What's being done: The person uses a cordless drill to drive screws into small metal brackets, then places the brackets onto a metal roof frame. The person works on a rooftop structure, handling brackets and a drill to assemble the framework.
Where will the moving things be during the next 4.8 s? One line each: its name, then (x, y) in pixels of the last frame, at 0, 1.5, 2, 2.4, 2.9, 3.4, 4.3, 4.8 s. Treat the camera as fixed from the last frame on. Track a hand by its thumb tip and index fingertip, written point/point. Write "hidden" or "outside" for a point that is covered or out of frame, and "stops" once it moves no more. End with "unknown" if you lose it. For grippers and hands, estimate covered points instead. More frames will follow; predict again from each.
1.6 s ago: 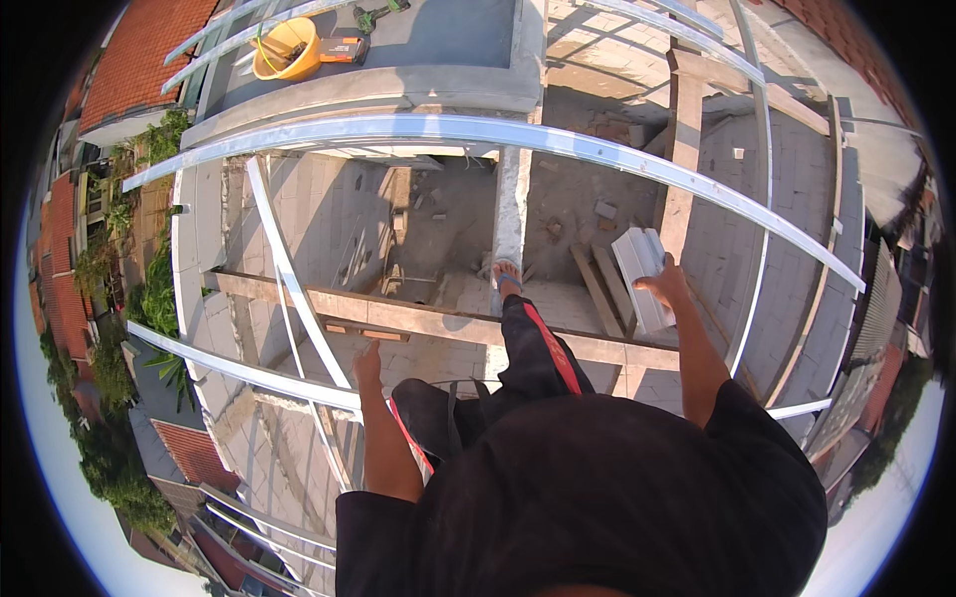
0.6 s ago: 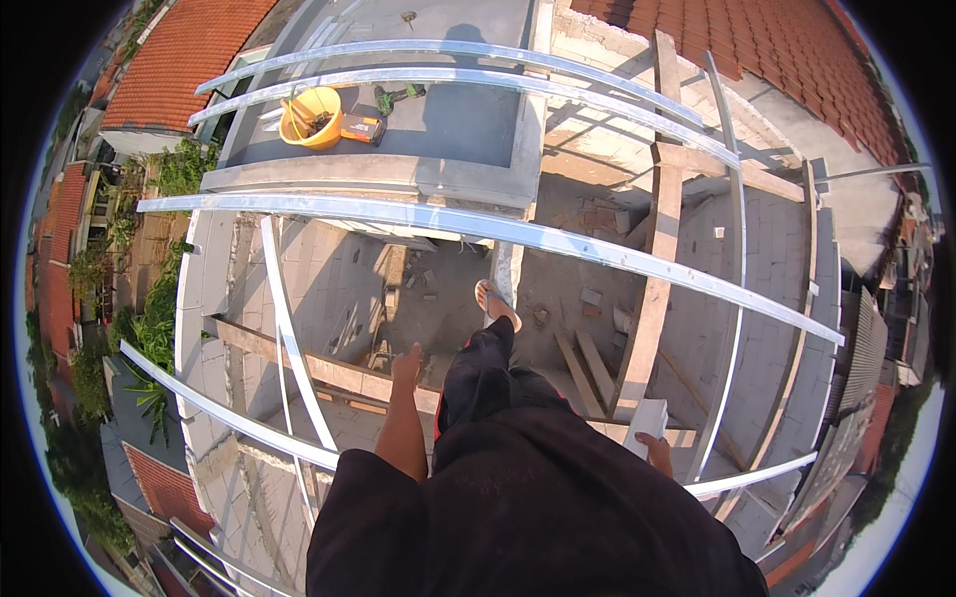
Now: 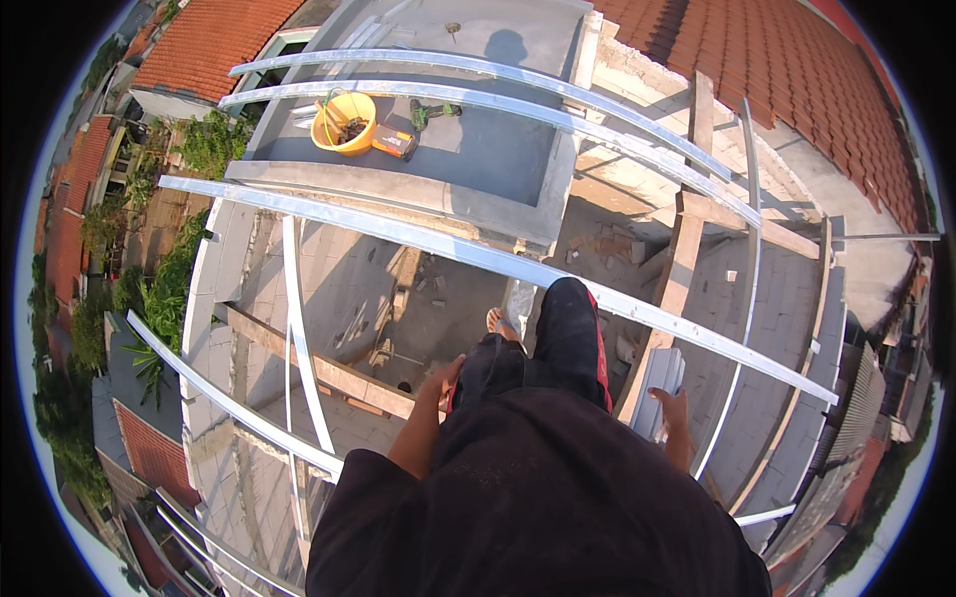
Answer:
green cordless drill: (430, 112) (430, 112) (430, 112) (430, 112) (430, 112) (426, 118) (419, 118) (411, 53)
short metal channel bracket: (653, 391) (491, 11) (417, 76) (420, 123) stops
boxed metal bracket: (666, 393) (499, 6) (422, 70) (423, 117) stops
left hand: (463, 355)/(471, 373) (434, 145)/(432, 173) (411, 167)/(396, 194) (411, 169)/(381, 179) (406, 168)/(378, 177) (407, 167)/(379, 175) (403, 171)/(377, 176) (382, 156)/(370, 178)
right hand: (652, 391)/(672, 385) (511, 38)/(520, 29) (436, 102)/(448, 83) (448, 147)/(447, 121) (447, 153)/(445, 126) (438, 127)/(439, 109) (414, 126)/(417, 119) (414, 61)/(402, 68)

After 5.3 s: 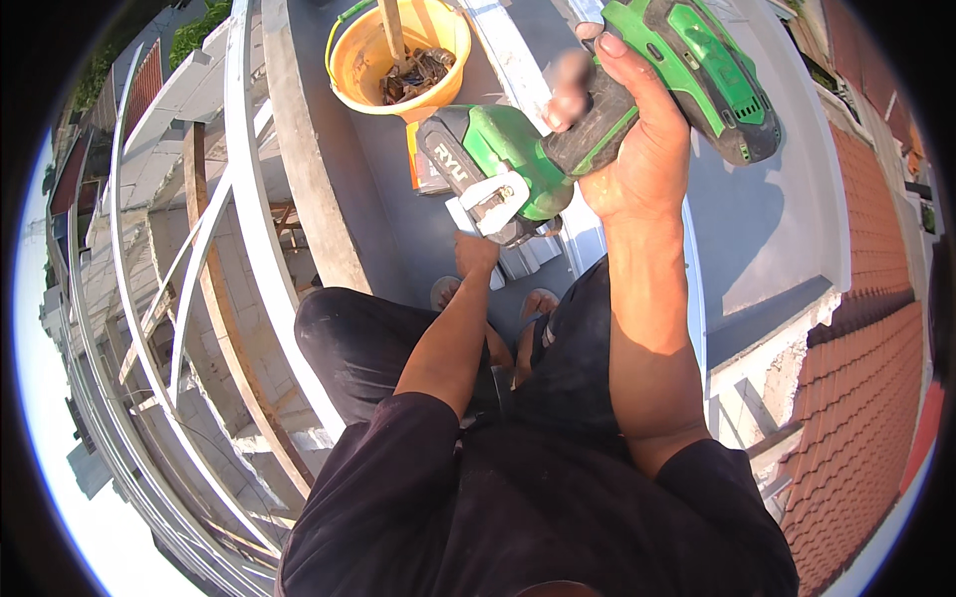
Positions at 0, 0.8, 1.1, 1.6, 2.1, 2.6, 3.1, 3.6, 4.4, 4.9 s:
green cordless drill: (627, 104) (520, 74) (538, 263) (517, 307) (488, 313) (487, 316) (500, 318) (495, 315) (501, 294) (490, 296)
short metal channel bracket: (410, 227) (360, 230) (363, 258) (361, 242) (375, 245) stops
left hand: (487, 229)/(459, 233) (300, 209)/(350, 185) (303, 229)/(364, 211) (306, 220)/(363, 235) (307, 213)/(377, 213) stops
right hand: (619, 44)/(584, 32) (492, 67)/(463, 63) (516, 310)/(507, 267) (495, 355)/(504, 315) (479, 351)/(465, 321) (480, 352)/(463, 301) (491, 347)/(472, 297) (485, 342)/(471, 294) (478, 348)/(483, 306) (472, 343)/(482, 322)

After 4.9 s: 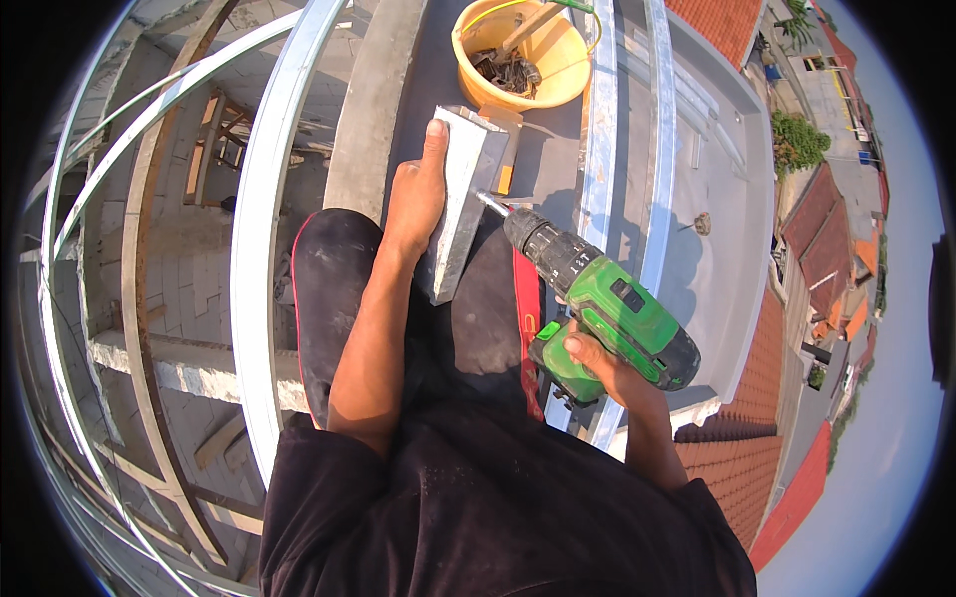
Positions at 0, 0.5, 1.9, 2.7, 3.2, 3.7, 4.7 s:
green cordless drill: (605, 306) (605, 310) (629, 311) (619, 309) (558, 343) (485, 372) (491, 360)
short metal channel bracket: (465, 199) (467, 199) (465, 202) (468, 203) (382, 169) (434, 206) (421, 172)
left hand: (434, 120)/(458, 174) (437, 122)/(461, 175) (436, 122)/(469, 168) (439, 123)/(465, 176) (316, 103)/(392, 141) (399, 110)/(450, 169) (400, 90)/(428, 133)
right hand: (563, 337)/(566, 323) (558, 337)/(564, 316) (586, 337)/(584, 312) (579, 335)/(577, 308) (553, 372)/(568, 312) (512, 389)/(509, 329) (465, 156)/(486, 155)

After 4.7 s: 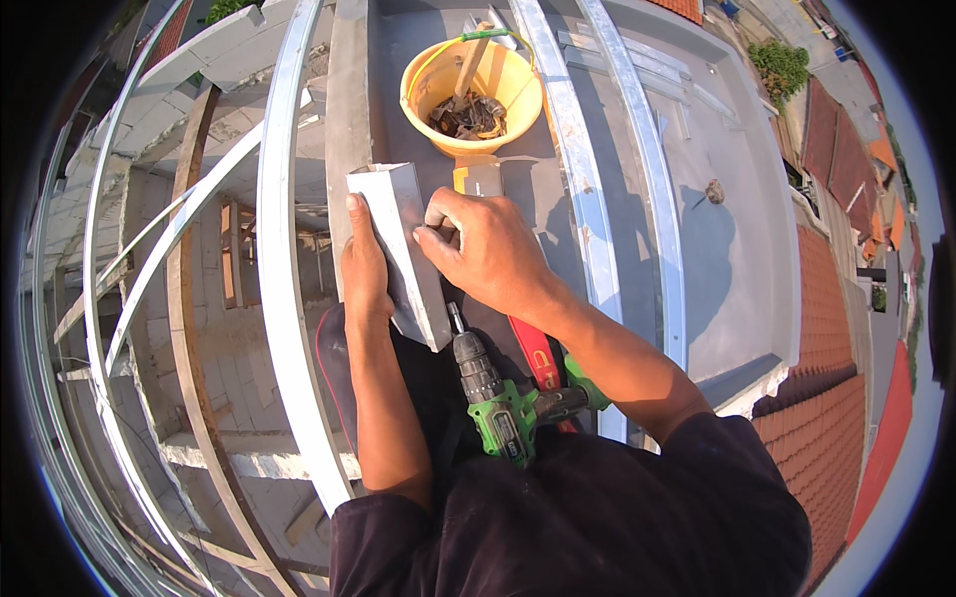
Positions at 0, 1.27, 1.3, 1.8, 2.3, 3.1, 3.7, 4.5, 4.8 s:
green cordless drill: (511, 410) (511, 410) (511, 410) (511, 410) (511, 410) (559, 383) (583, 356) (564, 358) (571, 359)
orange and gray screw box: (478, 179) (476, 199) stops
short metal channel bracket: (400, 254) (377, 213) (377, 213) (380, 216) (366, 219) (369, 230) (406, 230) stops
left hand: (351, 193)/(399, 214) (303, 181)/(356, 189) (305, 180)/(358, 189) (309, 183)/(359, 189) (285, 206)/(318, 194) (322, 186)/(341, 198) (395, 179)/(382, 183) stops
right hand: (421, 235)/(441, 226) (476, 188)/(474, 190) (472, 187)/(468, 188) (487, 190)/(487, 196) (561, 346)/(551, 310) (561, 412)/(554, 359) (563, 392)/(555, 347) (559, 365)/(564, 343) (561, 362)/(566, 349)

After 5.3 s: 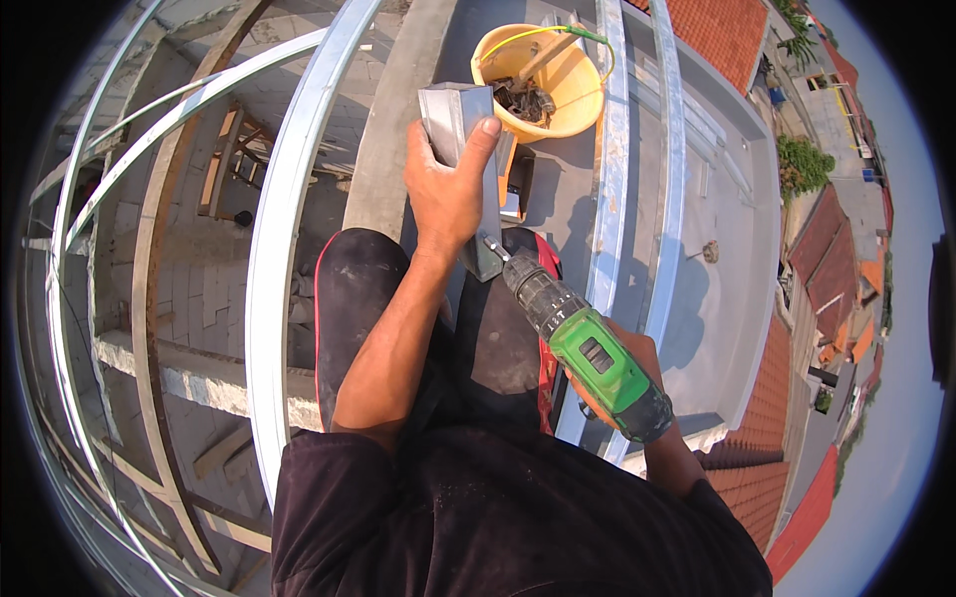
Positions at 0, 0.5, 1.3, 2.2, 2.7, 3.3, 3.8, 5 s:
green cordless drill: (595, 354) (605, 359) (525, 413) (508, 386) stops
short metal channel bracket: (468, 176) (475, 175) (408, 174) (455, 191) (446, 172) (441, 166) (450, 172) (418, 138)
left hand: (496, 122)/(458, 124) (508, 124)/(467, 122) (363, 83)/(412, 119) (440, 105)/(488, 134) (430, 104)/(468, 127) (437, 107)/(419, 124) (419, 102)/(427, 123) (344, 132)/(367, 131)
right hand: (567, 369)/(575, 331) (579, 371)/(579, 337) (538, 439)/(522, 401) (503, 221)/(521, 188) (458, 228)/(473, 224) (473, 234)/(478, 224) (542, 169)/(550, 158) (537, 164)/(546, 138)

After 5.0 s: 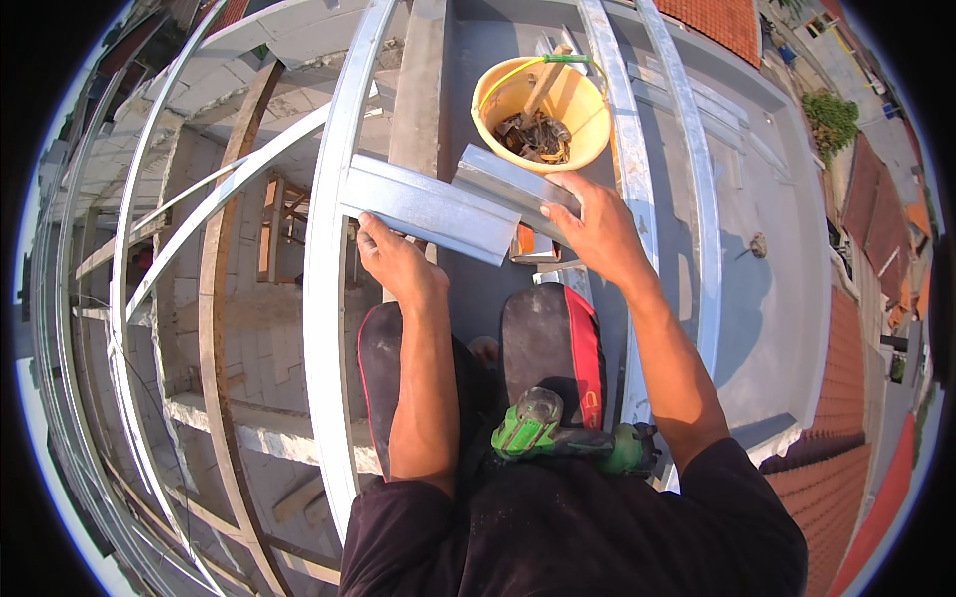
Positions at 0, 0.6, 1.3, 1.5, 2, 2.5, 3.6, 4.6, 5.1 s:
green cordless drill: (553, 433) (553, 433) (553, 433) (553, 433) (553, 433) (553, 433) (553, 433) (553, 433) (531, 401)
short metal channel bracket: (430, 209) (414, 204) (473, 228) (470, 257) (459, 237) (472, 243) (472, 243) hidden hidden
short metal channel bracket: (515, 190) (602, 179) (490, 217) (488, 244) (477, 224) (508, 202) (497, 232) hidden hidden
boxed metal bracket: (568, 281) (568, 281) (568, 281) (568, 281) (568, 281) (568, 281) (580, 291) (504, 218) (403, 204)
left hand: (361, 217)/(385, 209) (349, 218)/(369, 210) (385, 193)/(384, 197) (378, 197)/(379, 201) (393, 199)/(405, 193) (396, 197)/(405, 195) (420, 188)/(428, 186) (479, 182)/(518, 198) (370, 203)/(441, 177)
right hand: (550, 210)/(556, 180) (635, 188)/(644, 166) (491, 223)/(497, 218) (485, 251)/(505, 243) (461, 239)/(476, 241) (490, 237)/(513, 237) (553, 316)/(569, 306) (544, 284)/(575, 212) (546, 425)/(558, 356)

